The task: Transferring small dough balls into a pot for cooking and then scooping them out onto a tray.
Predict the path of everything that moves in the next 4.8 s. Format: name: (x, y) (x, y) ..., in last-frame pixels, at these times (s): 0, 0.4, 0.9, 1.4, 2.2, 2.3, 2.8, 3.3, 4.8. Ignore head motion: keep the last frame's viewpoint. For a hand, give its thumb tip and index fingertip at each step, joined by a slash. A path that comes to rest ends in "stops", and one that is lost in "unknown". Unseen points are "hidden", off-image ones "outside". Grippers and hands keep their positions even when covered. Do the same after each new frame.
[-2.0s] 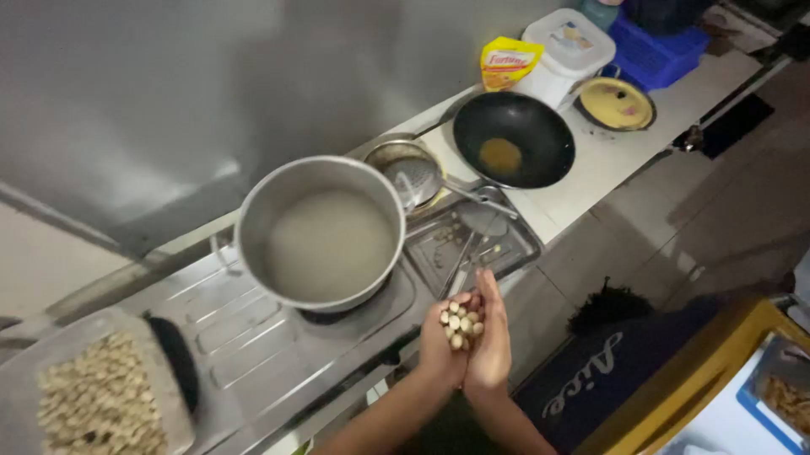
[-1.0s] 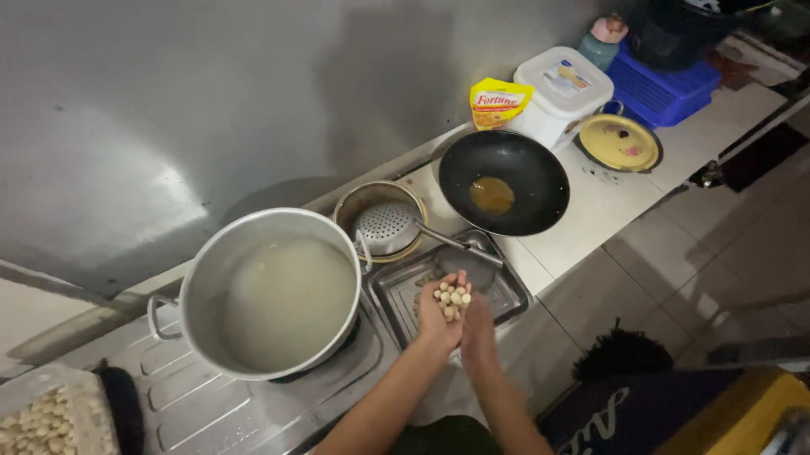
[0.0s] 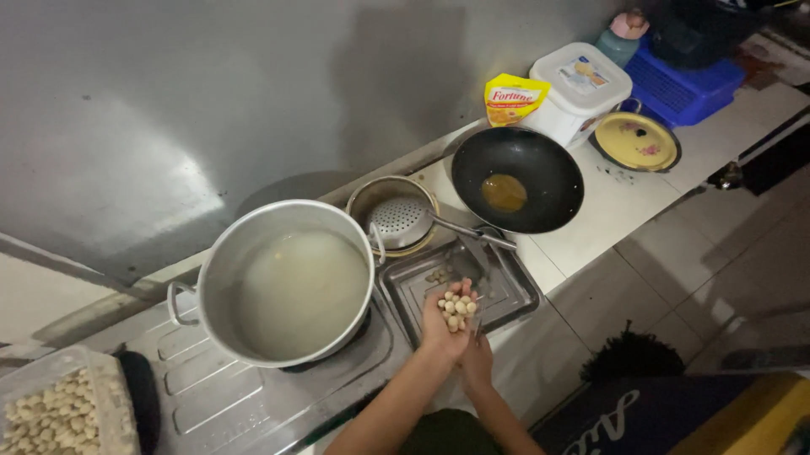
large wire-handled mesh strainer: (471, 259) (486, 256) (500, 257) (276, 253) (197, 303) (201, 306) (155, 242) (168, 296) (165, 263)
small flat mesh skimmer: hidden hidden hidden hidden (418, 294) (418, 294) (418, 294) (418, 294) (458, 253)
handful of small dough balls: (457, 310) (462, 307) (435, 275) (254, 211) (250, 277) (250, 279) (208, 215) (216, 266) (195, 251)
left hand: (443, 292)/(456, 288) (450, 289)/(461, 283) (426, 253)/(437, 245) (233, 189)/(242, 171) (205, 220)/(230, 197) (199, 221)/(226, 195) (214, 342)/(199, 303) (313, 367)/(336, 345) (259, 402)/(282, 378)
right hand: (464, 326)/(465, 330) (496, 345)/(483, 347) (582, 352)/(573, 375) (460, 314)/(455, 337) (349, 334)/(346, 352) (350, 332)/(346, 350) (335, 328)/(317, 360) (330, 373)/(320, 409) (475, 306)/(481, 310)

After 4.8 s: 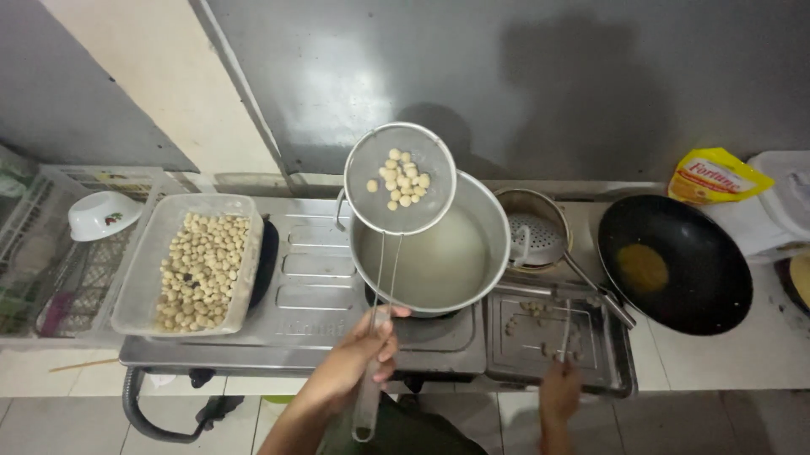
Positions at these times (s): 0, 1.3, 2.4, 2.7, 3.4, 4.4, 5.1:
large wire-handled mesh strainer: (400, 178) (428, 247) (406, 221) (406, 217) (418, 231) (442, 258) (446, 203)
small flat mesh skimmer: (568, 301) (523, 181) (503, 175) (524, 193) (530, 211) (542, 182) (543, 189)
handful of small dough balls: (402, 179) (428, 253) (415, 219) (414, 221) (425, 238) hidden hidden
left hand: (389, 323)/(408, 316) (401, 278)/(400, 281) (388, 257)/(377, 243) (379, 260)/(369, 247) (372, 260)/(365, 248) (368, 262)/(373, 248) (329, 261)/(329, 253)
right hand: (561, 359)/(562, 366) (567, 316)/(562, 307) (554, 310)/(556, 307) (557, 331)/(562, 327) (560, 349)/(562, 344) (592, 319)/(594, 310) (599, 318)/(604, 311)

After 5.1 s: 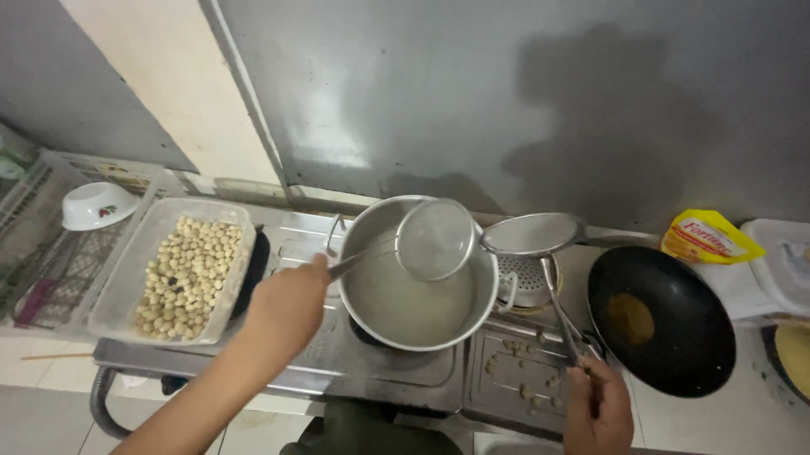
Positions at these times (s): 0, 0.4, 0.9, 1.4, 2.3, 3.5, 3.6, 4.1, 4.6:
large wire-handled mesh strainer: (435, 240) (423, 221) (389, 217) (382, 216) (383, 217) (382, 230) (382, 233) (373, 231) (373, 218)
small flat mesh skimmer: (533, 234) (509, 205) (469, 242) (446, 263) (365, 280) (446, 280) (444, 267) (377, 216) (424, 203)
small pale dough ball: hidden hidden hidden hidden hidden (429, 272) (427, 260) (359, 227) (360, 231)
left hand: (313, 285)/(314, 278) (287, 324)/(290, 325) (280, 345)/(290, 347) (279, 344)/(292, 345) (273, 341)/(289, 337) (281, 348)/(290, 342) (279, 351)/(289, 344) stops
right hand: (575, 372)/(582, 364) (573, 351)/(575, 321) (636, 333)/(627, 331) (589, 313)/(575, 324) (414, 299)/(411, 301) (592, 311)/(568, 317) (592, 299)/(568, 306) (466, 266)/(453, 263) (543, 297)/(530, 290)

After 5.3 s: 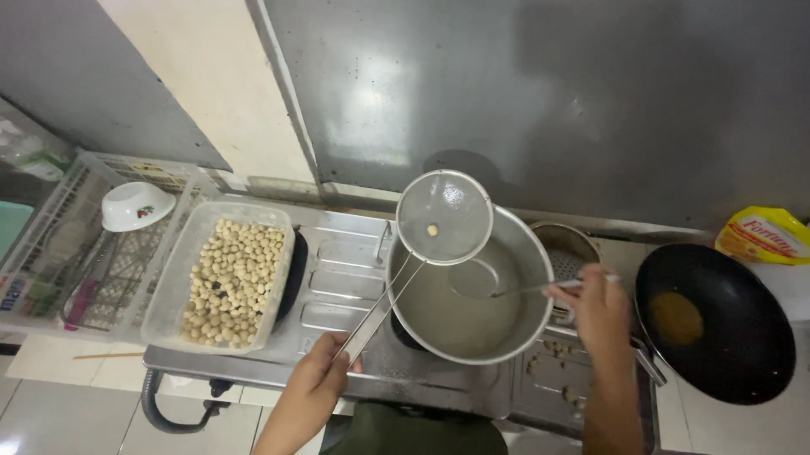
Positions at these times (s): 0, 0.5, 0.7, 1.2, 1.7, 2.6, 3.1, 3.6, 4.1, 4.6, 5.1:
large wire-handled mesh strainer: (444, 217) (437, 218) (436, 217) (443, 219) (444, 234) (435, 246) (435, 228) stops
small flat mesh skimmer: (473, 278) (465, 257) (458, 258) (492, 239) (523, 268) (459, 215) (530, 230) (471, 275) (476, 256) (492, 235) (514, 248)
small pale dough ball: (432, 230) (425, 229) (425, 229) (431, 230) (429, 244) (423, 257) (424, 237) stops
small pale dough ball: hidden hidden hidden (496, 223) (524, 248) (433, 254) (434, 238) (440, 237) stops
small pale dough ball: hidden hidden hidden hidden hidden hidden hidden hidden hidden (495, 218) (522, 229)
right hand: (598, 268)/(575, 281) (534, 228)/(524, 231) (535, 234)/(524, 239) (592, 271)/(578, 273) (674, 303)/(651, 313) (527, 299)/(519, 298) (694, 303)/(669, 309) (584, 270)/(563, 282) (545, 256)/(533, 260) (557, 287)/(544, 286) (609, 317)/(594, 315)

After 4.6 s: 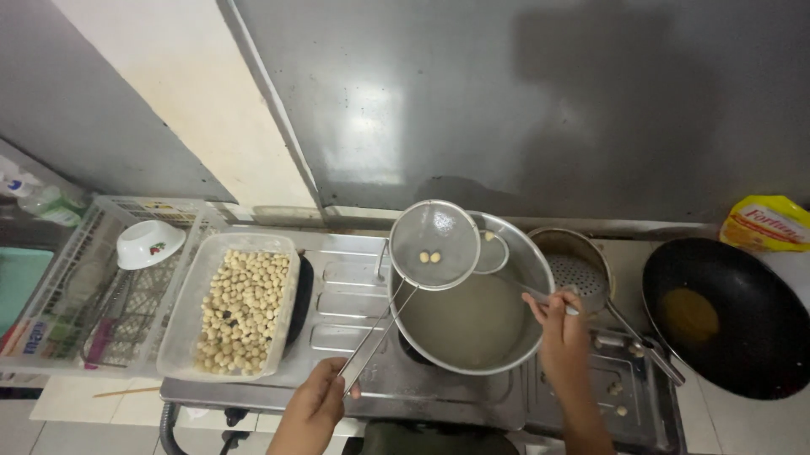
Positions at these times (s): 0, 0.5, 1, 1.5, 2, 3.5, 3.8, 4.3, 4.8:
large wire-handled mesh strainer: (434, 245) (436, 246) (438, 251) (436, 251) (437, 243) (430, 231) (426, 230) (434, 242) (439, 251)
small flat mesh skimmer: (487, 252) (509, 264) (500, 245) (466, 224) (539, 235) (439, 279) (446, 268) (491, 295) (501, 266)
small pale dough ball: (489, 235) (515, 245) (510, 232) (406, 249) hidden hidden hidden hidden hidden
small pale dough ball: hidden hidden hidden hidden hidden hidden hidden (485, 282) (493, 251)
right hand: (555, 299)/(543, 300) (608, 328)/(594, 326) (621, 318)/(607, 316) (528, 306)/(524, 304) (678, 328)/(667, 326) (506, 265)/(497, 265) (528, 287)/(518, 286) (616, 333)/(598, 331) (653, 320)/(638, 321)

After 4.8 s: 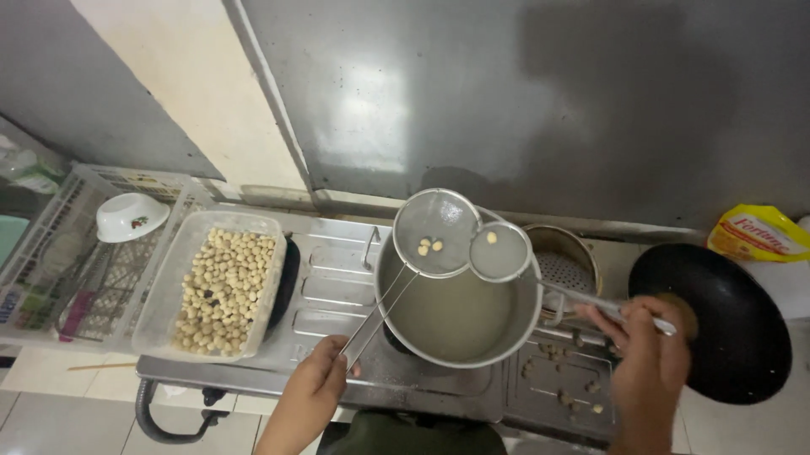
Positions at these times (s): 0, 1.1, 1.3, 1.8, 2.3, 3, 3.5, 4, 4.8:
small flat mesh skimmer: (499, 252) (532, 219) (526, 242) (472, 288) (454, 305) (487, 274) (490, 251) (515, 268) (457, 235)
small pale dough ball: hidden hidden hidden hidden hidden hidden (499, 236) (525, 249) hidden
right hand: (645, 309)/(630, 310) (681, 323)/(668, 329) (691, 332)/(681, 339) (621, 323)/(602, 324) (548, 307)/(536, 314) (553, 297)/(550, 297) (568, 308)/(565, 303) (634, 333)/(623, 331) (546, 305)/(533, 299)

